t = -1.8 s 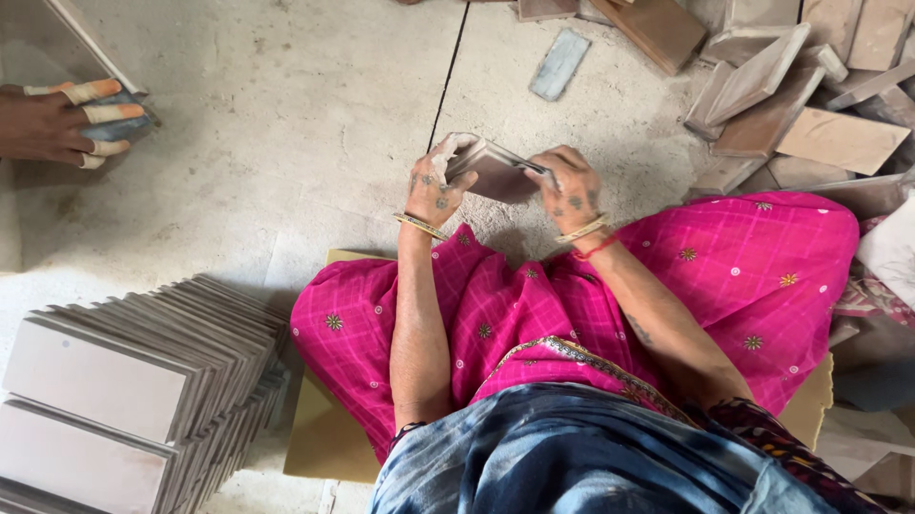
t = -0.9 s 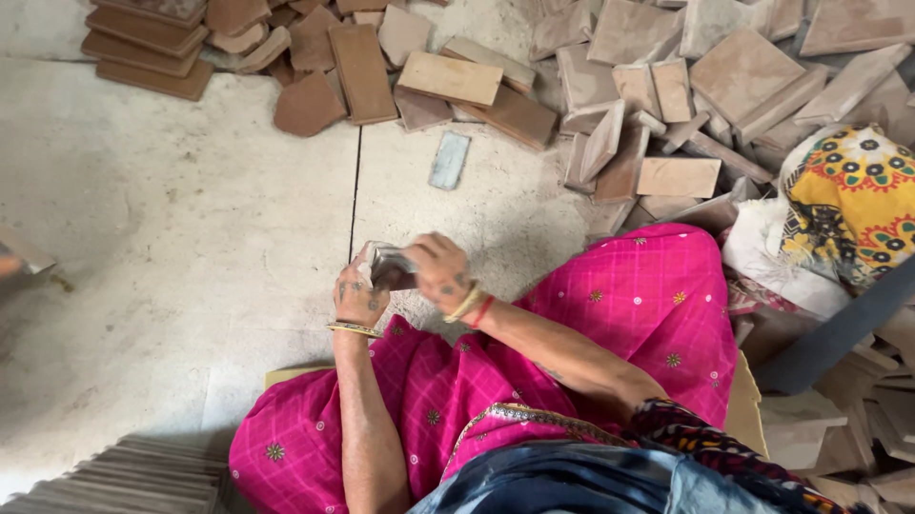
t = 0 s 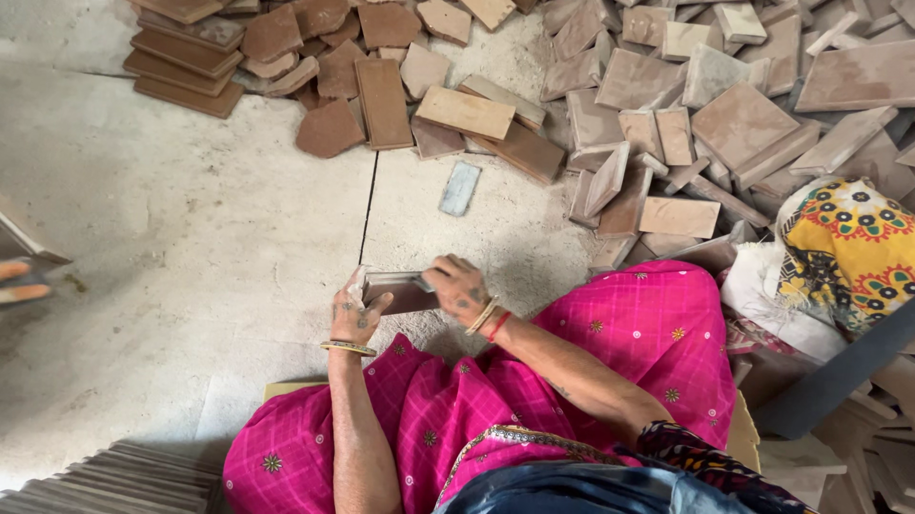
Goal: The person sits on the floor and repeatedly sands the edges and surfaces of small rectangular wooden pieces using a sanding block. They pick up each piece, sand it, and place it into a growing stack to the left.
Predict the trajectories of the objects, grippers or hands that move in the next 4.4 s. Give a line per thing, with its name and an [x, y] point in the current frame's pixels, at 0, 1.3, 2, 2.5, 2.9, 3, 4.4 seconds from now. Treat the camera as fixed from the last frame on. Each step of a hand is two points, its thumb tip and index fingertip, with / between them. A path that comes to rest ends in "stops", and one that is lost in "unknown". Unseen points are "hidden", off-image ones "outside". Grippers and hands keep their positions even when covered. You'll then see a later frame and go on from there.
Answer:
bunch of pinkish-brown rectangular tiles: [399, 291] [419, 302] [443, 280] [447, 281] [428, 289] [430, 284] [439, 285]
grey-blue sanding block: [422, 278] [432, 291] [397, 304] [393, 323] [470, 260] [479, 253] [477, 240]
left hand: [389, 296]/[376, 275] [433, 309]/[417, 291] [418, 314]/[409, 300] [418, 301]/[407, 269] [426, 313]/[411, 289] [424, 313]/[415, 289] [450, 318]/[445, 264]
right hand: [429, 272]/[426, 276] [438, 302]/[430, 263] [397, 307]/[387, 273] [409, 330]/[380, 289] [472, 266]/[464, 238] [471, 262]/[468, 239] [473, 260]/[479, 249]

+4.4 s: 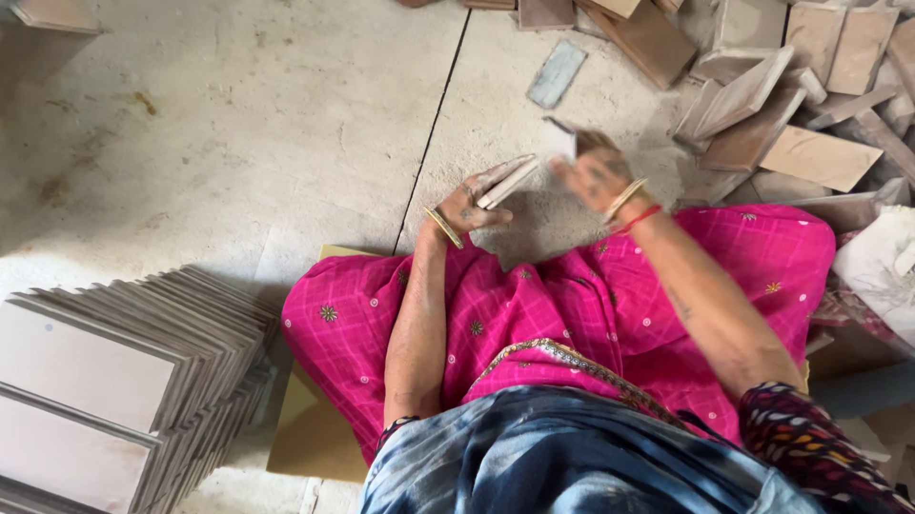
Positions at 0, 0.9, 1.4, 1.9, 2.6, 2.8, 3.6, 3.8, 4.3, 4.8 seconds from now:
bunch of pinkish-brown rectangular tiles: [508, 183] hidden hidden [510, 175] [475, 193] [516, 189] [476, 194] [487, 185] [495, 179] [499, 180]
grey-blue sanding block: [559, 141] [468, 209] [475, 206] [545, 151] [494, 188] [449, 208] [513, 178] [553, 189] [556, 183] [560, 173]
left hand: [511, 220]/[520, 162] [514, 208]/[517, 180] [509, 193]/[511, 181] [533, 201]/[528, 167] [490, 218]/[477, 185] [481, 217]/[480, 178] [481, 220]/[470, 183] [474, 212]/[452, 176] [479, 194]/[465, 165] [486, 197]/[459, 164]
right hand: [550, 163]/[558, 153] [491, 211]/[468, 171] [495, 206]/[481, 161] [531, 165]/[531, 122] [492, 200]/[502, 152] [457, 218]/[452, 165] [506, 191]/[513, 141] [542, 187]/[541, 159] [551, 184]/[558, 168] [553, 172]/[562, 166]

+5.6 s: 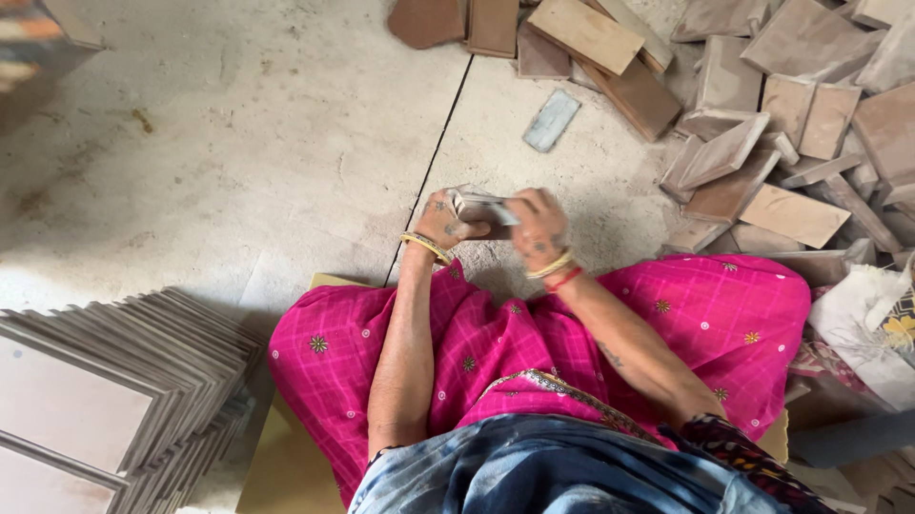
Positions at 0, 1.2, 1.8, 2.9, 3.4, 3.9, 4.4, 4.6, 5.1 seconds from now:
bunch of pinkish-brown rectangular tiles: [482, 216] [490, 217] [467, 218] [499, 223] [504, 200] [509, 198] [519, 200] stops
grey-blue sanding block: [500, 213] [522, 215] [482, 213] [535, 215] [541, 214] [576, 201] [566, 193] [549, 196] [601, 197]
left hand: [478, 230]/[477, 206] [482, 230]/[480, 207] [463, 225]/[474, 205] [498, 229]/[495, 200] [505, 194]/[495, 174] [506, 193]/[498, 174] [522, 199]/[513, 181] stops
right hand: [504, 203]/[506, 204] [534, 215]/[523, 206] [493, 201]/[493, 204] [545, 218]/[534, 206] [535, 212]/[538, 206] [579, 203]/[582, 201] [592, 198]/[577, 185] [572, 189]/[560, 187] [609, 199]/[610, 193]

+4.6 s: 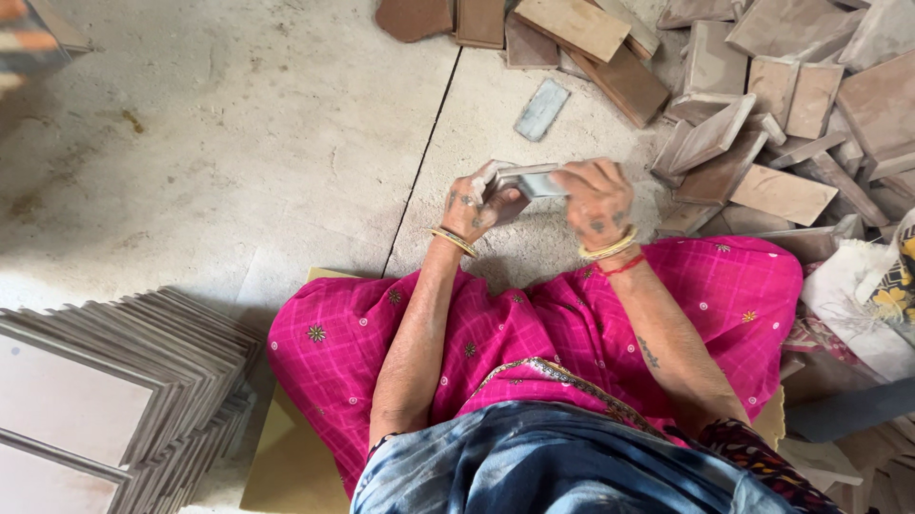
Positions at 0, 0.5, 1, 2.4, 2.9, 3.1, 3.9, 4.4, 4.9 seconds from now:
bunch of pinkish-brown rectangular tiles: [512, 188] [516, 193] [506, 211] [528, 191] [504, 193] [485, 188] [514, 183] [492, 202] [471, 212]
grey-blue sanding block: [542, 184] [593, 184] [519, 194] [562, 177] [521, 172] [500, 185] [553, 181] [511, 174] [502, 197]
left hand: [510, 190]/[510, 177] [513, 192]/[504, 175] [510, 214]/[508, 208] [522, 194]/[515, 178] [510, 191]/[505, 180] [510, 208]/[503, 207] [511, 194]/[504, 177] [492, 213]/[491, 196] [477, 227]/[464, 211]
right hand: [564, 176]/[552, 174] [602, 186]/[602, 180] [527, 211]/[534, 170] [560, 194]/[563, 167] [533, 188]/[536, 152] [512, 207]/[518, 169] [552, 184]/[546, 179] [517, 190]/[521, 155] [506, 209]/[505, 177]

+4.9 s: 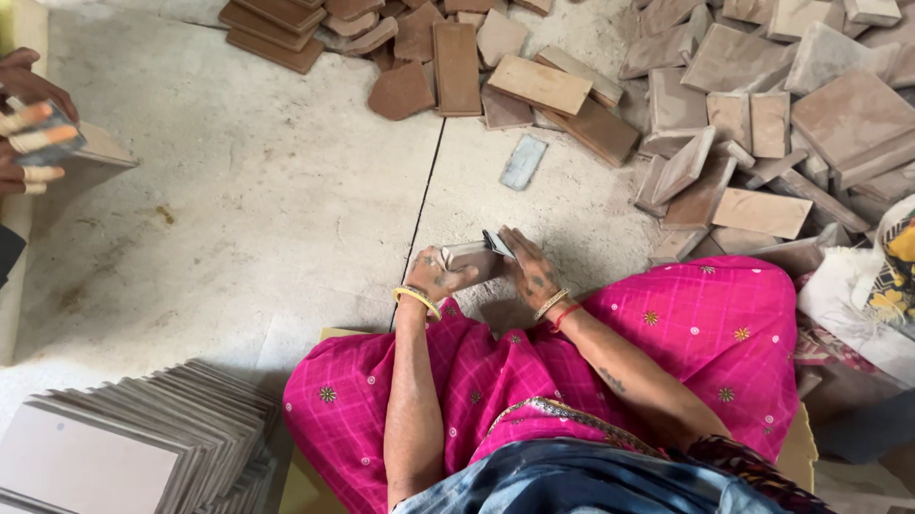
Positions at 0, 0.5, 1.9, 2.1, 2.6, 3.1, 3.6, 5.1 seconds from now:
bunch of pinkish-brown rectangular tiles: [470, 261] [457, 267] [457, 256] [480, 250] [482, 251] [466, 258] [470, 261] [112, 494]
grey-blue sanding block: [497, 244] [478, 251] [477, 235] [445, 253] [443, 255] [494, 234] [495, 230] [502, 231]
left hand: [477, 275]/[464, 261] [466, 286]/[455, 267] [401, 231]/[456, 216] [408, 228]/[458, 215] [407, 230]/[461, 215] [405, 232]/[457, 227] [452, 228]/[454, 234] outside/[141, 496]
right hand: [503, 255]/[497, 225] [482, 248]/[466, 230] [476, 252]/[489, 217] [455, 279]/[461, 230] [446, 268]/[458, 230] [489, 237]/[509, 208] [490, 229]/[506, 200] [496, 251]/[498, 211]

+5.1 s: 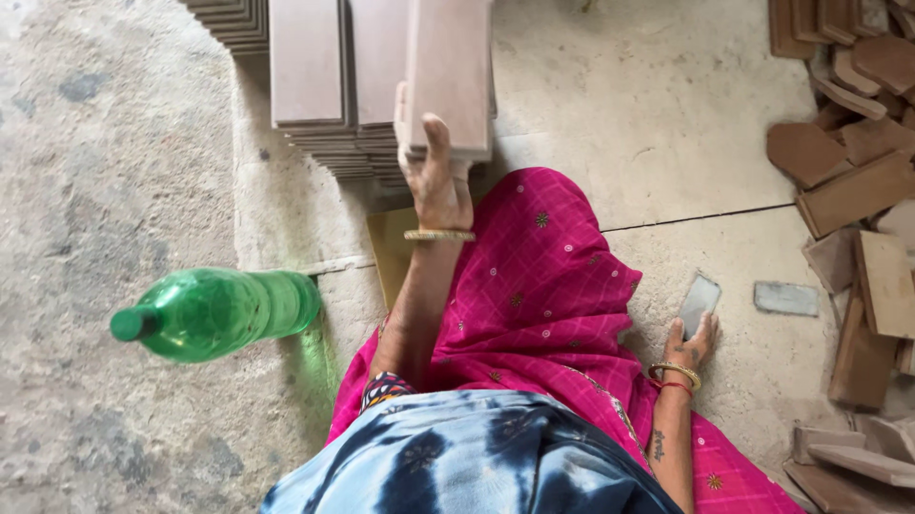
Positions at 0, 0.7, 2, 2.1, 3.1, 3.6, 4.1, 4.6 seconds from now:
bunch of pinkish-brown rectangular tiles: [449, 74] [381, 68] [345, 56] stops
grey-blue sanding block: [698, 303] [696, 304] [693, 302] [691, 301] [685, 303] [684, 303] [684, 308] [675, 304]
left hand: [430, 125]/[413, 97] [392, 135]/[338, 142] [531, 174]/[521, 176] [589, 199]/[580, 191] [589, 234]/[593, 221] [582, 262]/[604, 252] [590, 264]/[588, 254] [570, 253]/[587, 238]
right hand: [675, 304]/[716, 293] [672, 307]/[714, 294] [673, 301]/[717, 292] [672, 302]/[717, 292] [660, 306]/[698, 293] [659, 310]/[695, 296] [653, 310]/[685, 298] [645, 313]/[671, 303]

